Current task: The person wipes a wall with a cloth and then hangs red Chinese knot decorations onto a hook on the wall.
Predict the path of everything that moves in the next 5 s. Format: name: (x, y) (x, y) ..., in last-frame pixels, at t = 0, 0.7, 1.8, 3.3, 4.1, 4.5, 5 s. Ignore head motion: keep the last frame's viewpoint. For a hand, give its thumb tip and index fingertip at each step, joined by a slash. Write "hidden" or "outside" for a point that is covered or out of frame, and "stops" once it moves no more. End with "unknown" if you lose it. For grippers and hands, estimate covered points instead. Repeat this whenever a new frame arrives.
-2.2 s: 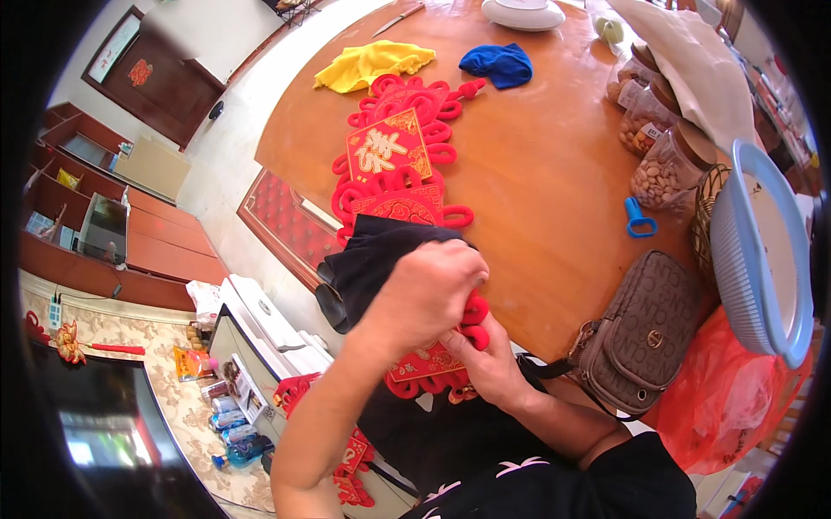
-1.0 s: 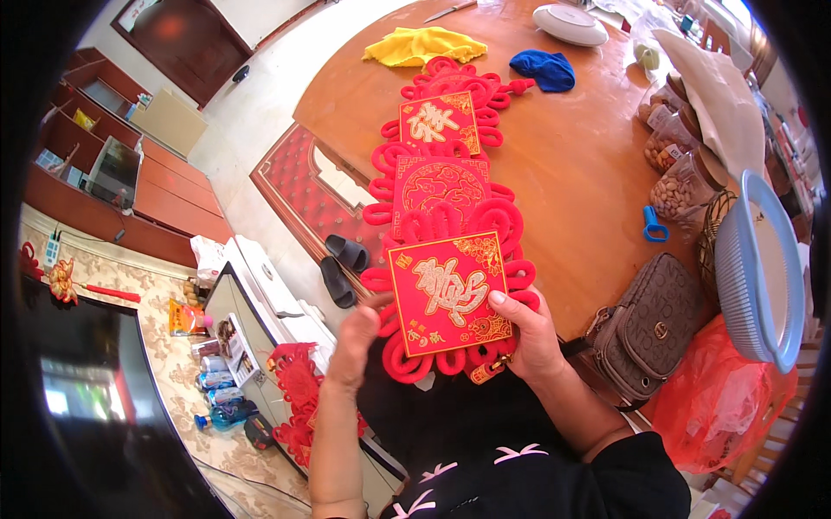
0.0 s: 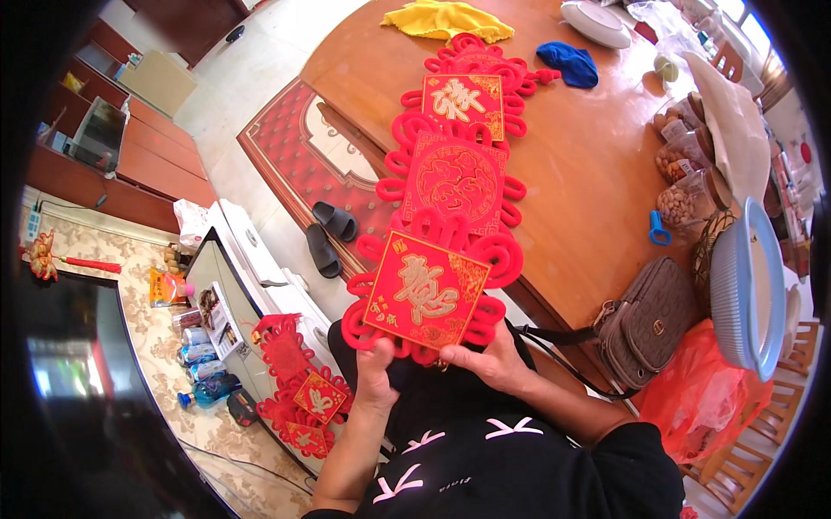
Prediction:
red Chinese knot decoration with gold characters: (451, 188) (454, 212) (464, 224) (470, 217) (485, 200) stops
left hand: (381, 344)/(388, 303) (355, 339)/(356, 308) (312, 321)/(373, 322) (431, 362)/(419, 329) (377, 331)/(373, 308) (395, 332)/(390, 310) (416, 343)/(412, 322)
right hand: (445, 353)/(451, 303) (497, 268)/(458, 240) (449, 309)/(430, 288) (439, 285)/(427, 271) (475, 320)/(500, 323) (493, 132)/(518, 126) (484, 120)/(522, 109)

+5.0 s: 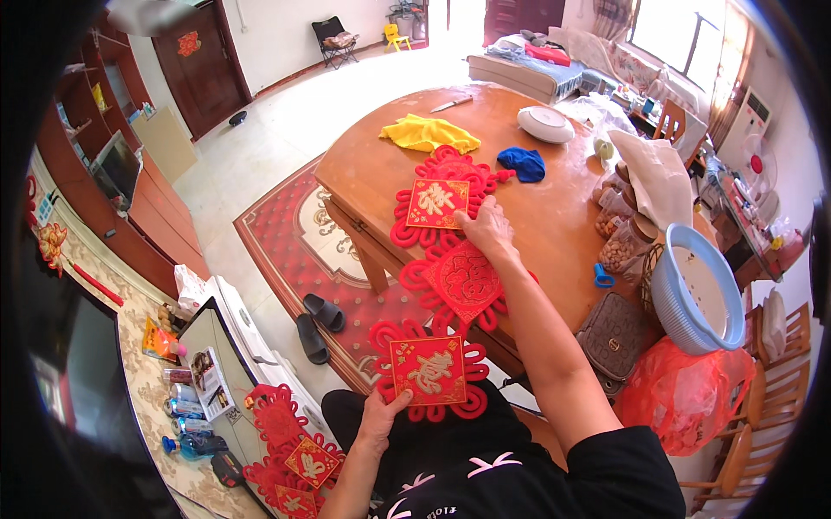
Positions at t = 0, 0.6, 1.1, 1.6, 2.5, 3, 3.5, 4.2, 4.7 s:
red Chinese knot decoration with gold characters: (457, 275) (448, 278) (436, 263) (352, 275) (280, 330) (268, 336) (290, 284) (272, 249) (316, 253)
black cloth: hidden hidden hidden (283, 400) (214, 420) (251, 409) (215, 378) (338, 387) (287, 397)
left hand: (412, 392)/(407, 378) (413, 395)/(408, 381) (405, 398)/(402, 385) (236, 342)/(275, 332) (118, 328)/(113, 313) (166, 269)/(153, 272) (119, 297)/(129, 288) (315, 334)/(291, 325) (264, 356)/(252, 360)
right hand: (459, 216)/(488, 204) (459, 195)/(468, 200) (465, 174)/(454, 167) (402, 279)/(374, 246) (350, 319)/(335, 297) (302, 298)/(302, 214) (247, 203)/(246, 197) (195, 115)/(211, 94) (304, 132)/(303, 125)

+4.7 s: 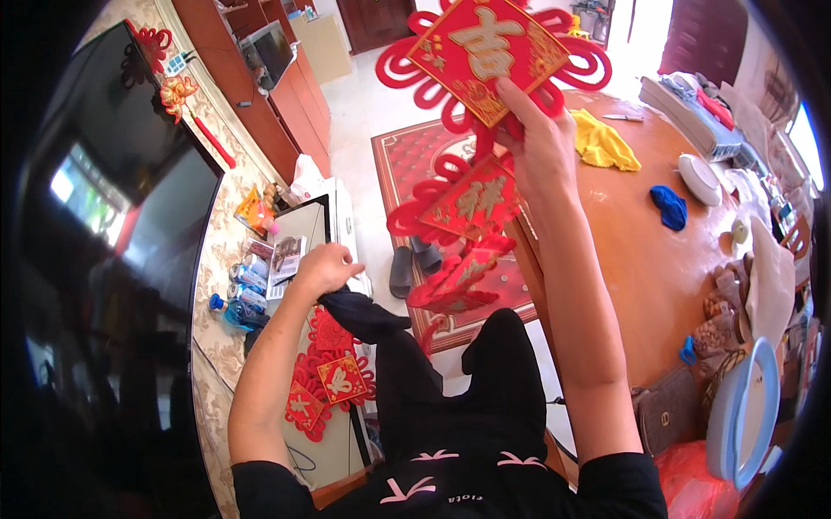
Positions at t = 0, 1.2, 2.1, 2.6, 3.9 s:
red Chinese knot decoration with gold characters: (474, 197) (421, 16) (479, 17) (513, 36) (467, 97)
black cloth: (361, 314) (350, 195) (420, 31) (462, 28) (447, 75)
left hand: (361, 268)/(346, 266) (330, 184)/(331, 190) (449, 11)/(460, 24) (494, 26)/(507, 37) (471, 82)/(481, 87)
right hand: (507, 83)/(504, 76) outside (482, 15)/(487, 20) (513, 34)/(522, 50) (386, 206)/(398, 203)

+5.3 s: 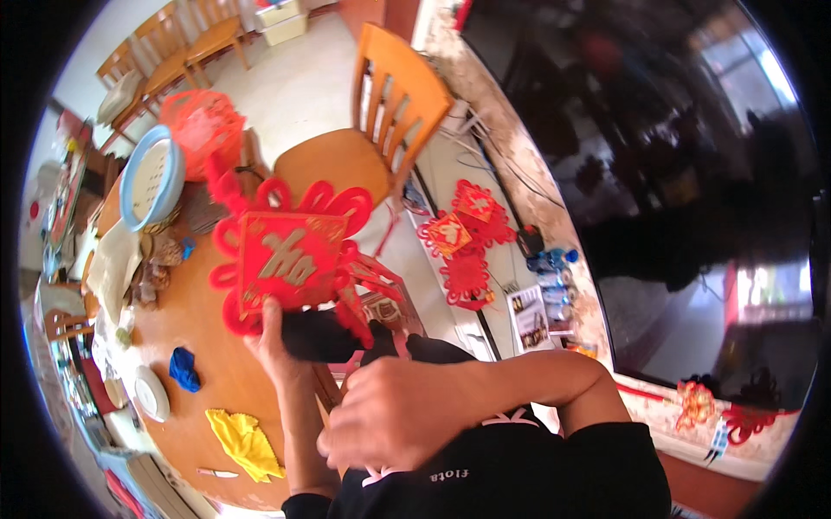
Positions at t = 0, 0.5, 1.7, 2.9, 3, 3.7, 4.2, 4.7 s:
red Chinese knot decoration with gold characters: (305, 263) (262, 230) (216, 9) outside outside hidden hidden hidden
black cloth: (318, 336) (272, 298) (145, 12) outside outside hidden hidden hidden
left hand: (271, 299)/(262, 281) (236, 252)/(240, 237) unknown
right hand: (352, 457)/(348, 442) (203, 516)/(144, 499) (422, 90)/(440, 67) (434, 129)/(454, 122) (434, 127)/(453, 122) unknown

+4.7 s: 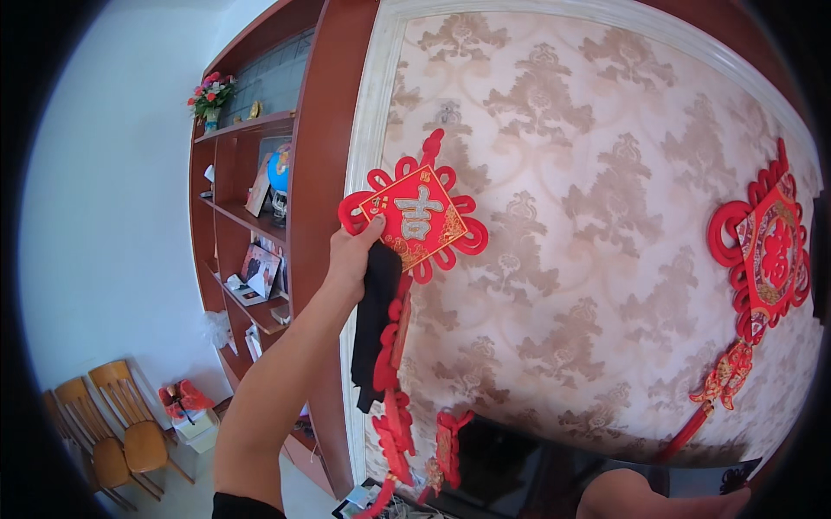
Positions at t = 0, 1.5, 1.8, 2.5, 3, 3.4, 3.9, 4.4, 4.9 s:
red Chinese knot decoration with gold characters: (400, 292) (410, 250) (422, 252) (421, 251) (412, 248) (419, 253) (401, 263) (407, 272) (398, 291)
black cloth: (374, 318) (384, 267) (398, 270) (393, 267) (384, 263) (389, 267) (374, 250) (338, 304) (364, 384)
left hand: (378, 218)/(382, 215) (396, 172)/(404, 176) (400, 173)/(406, 177) (399, 174)/(405, 179) (397, 170)/(404, 176) (407, 179)/(413, 188) (401, 175)/(402, 185) (369, 233)/(360, 246) (355, 293)/(363, 283)
right hand: (714, 477)/(725, 476) (460, 144)/(462, 109) (459, 144)/(458, 105) (457, 139)/(453, 106) (455, 142)/(451, 110) (456, 145)/(453, 114) (457, 150)/(448, 122) (456, 147)/(444, 123) (465, 155)/(470, 127)

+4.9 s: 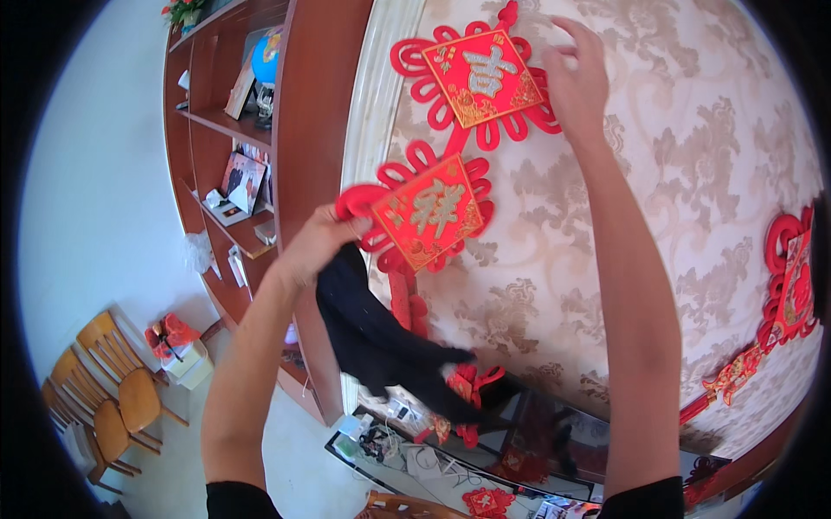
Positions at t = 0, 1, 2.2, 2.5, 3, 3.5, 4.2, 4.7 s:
red Chinese knot decoration with gold characters: (426, 214) (409, 221) (399, 269) (399, 269) (399, 269) (399, 269) (399, 269) hidden
black cloth: (383, 344) (354, 366) (423, 517) outside outside outside (502, 502) (497, 488)
left hand: (373, 218)/(383, 203) (353, 277)/(352, 259) (437, 494)/(434, 498) (456, 507)/(450, 513) (485, 514)/outside outside (513, 482)/(516, 493) (505, 484)/(497, 483)
right hand: (548, 50)/(559, 19) (398, 324)/(397, 308) unknown

